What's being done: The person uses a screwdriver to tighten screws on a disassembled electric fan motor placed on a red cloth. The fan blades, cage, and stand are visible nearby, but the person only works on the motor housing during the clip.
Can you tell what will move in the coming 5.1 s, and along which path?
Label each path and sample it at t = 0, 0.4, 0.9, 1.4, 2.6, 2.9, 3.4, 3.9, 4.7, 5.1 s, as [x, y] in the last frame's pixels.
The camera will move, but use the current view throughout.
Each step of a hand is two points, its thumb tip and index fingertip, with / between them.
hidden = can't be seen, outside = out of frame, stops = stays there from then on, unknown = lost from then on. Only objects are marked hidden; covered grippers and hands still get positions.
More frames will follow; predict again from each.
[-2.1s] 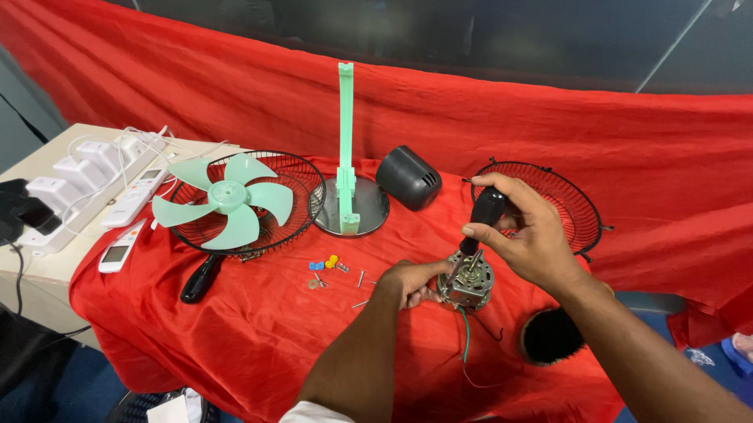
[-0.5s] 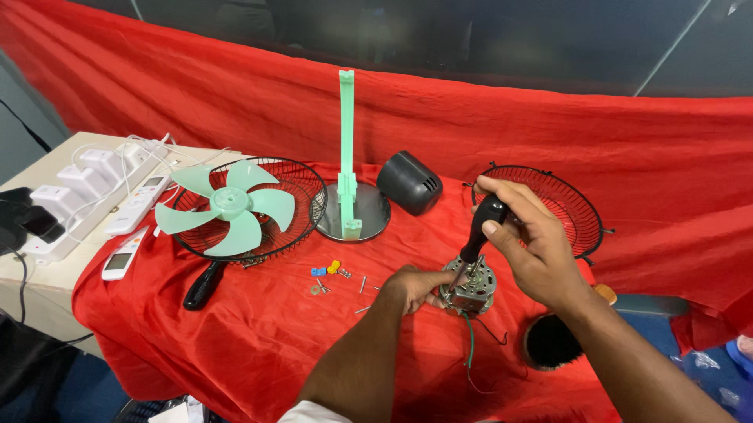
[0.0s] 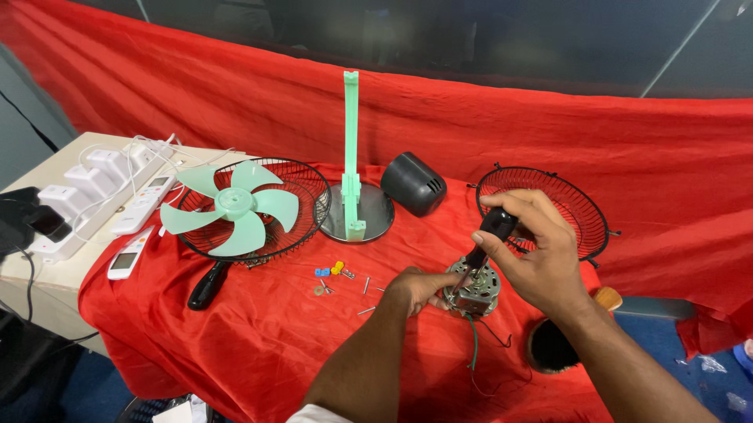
right hand: [479, 236]/[485, 199] [488, 238]/[484, 188] [476, 237]/[481, 205] [470, 243]/[476, 208] [489, 225]/[480, 196] [476, 239]/[482, 208] [499, 233]/[484, 205] [513, 231]/[501, 192] [490, 241]/[489, 207] [500, 236]/[494, 199]

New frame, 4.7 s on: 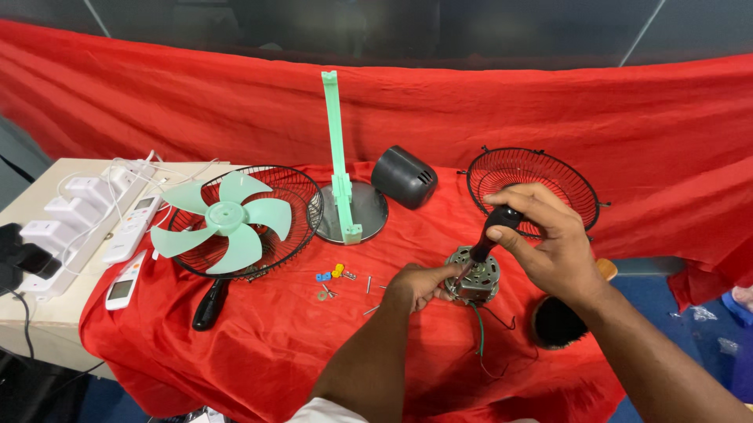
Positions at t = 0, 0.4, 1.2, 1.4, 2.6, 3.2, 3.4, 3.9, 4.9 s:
black-handled screwdriver: [488, 241] [483, 238] [472, 241] [471, 243] [471, 238] [476, 237] [472, 233] stops
right hand: [493, 232]/[489, 199] [502, 226]/[493, 190] [496, 228]/[480, 189] [488, 235]/[477, 198] [497, 218]/[483, 180] [488, 217]/[486, 184] [489, 220]/[482, 178] [484, 220]/[483, 188] [486, 212]/[487, 172]

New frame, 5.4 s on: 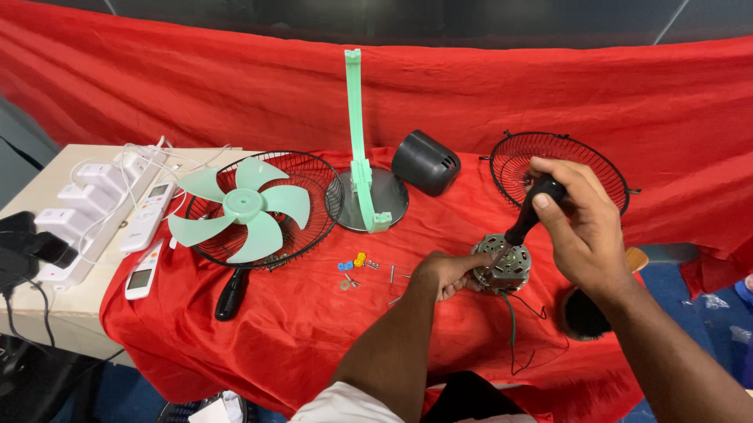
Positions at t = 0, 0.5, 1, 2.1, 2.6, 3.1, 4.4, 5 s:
black-handled screwdriver: [525, 221] [525, 227] [527, 225] [519, 229] [518, 228] [525, 232] stops
right hand: [537, 201]/[536, 164] [539, 208]/[538, 178] [552, 211]/[545, 162] [531, 218]/[529, 178] [531, 218]/[528, 172] [526, 218]/[529, 182] [543, 229]/[533, 185] [543, 218]/[531, 182]

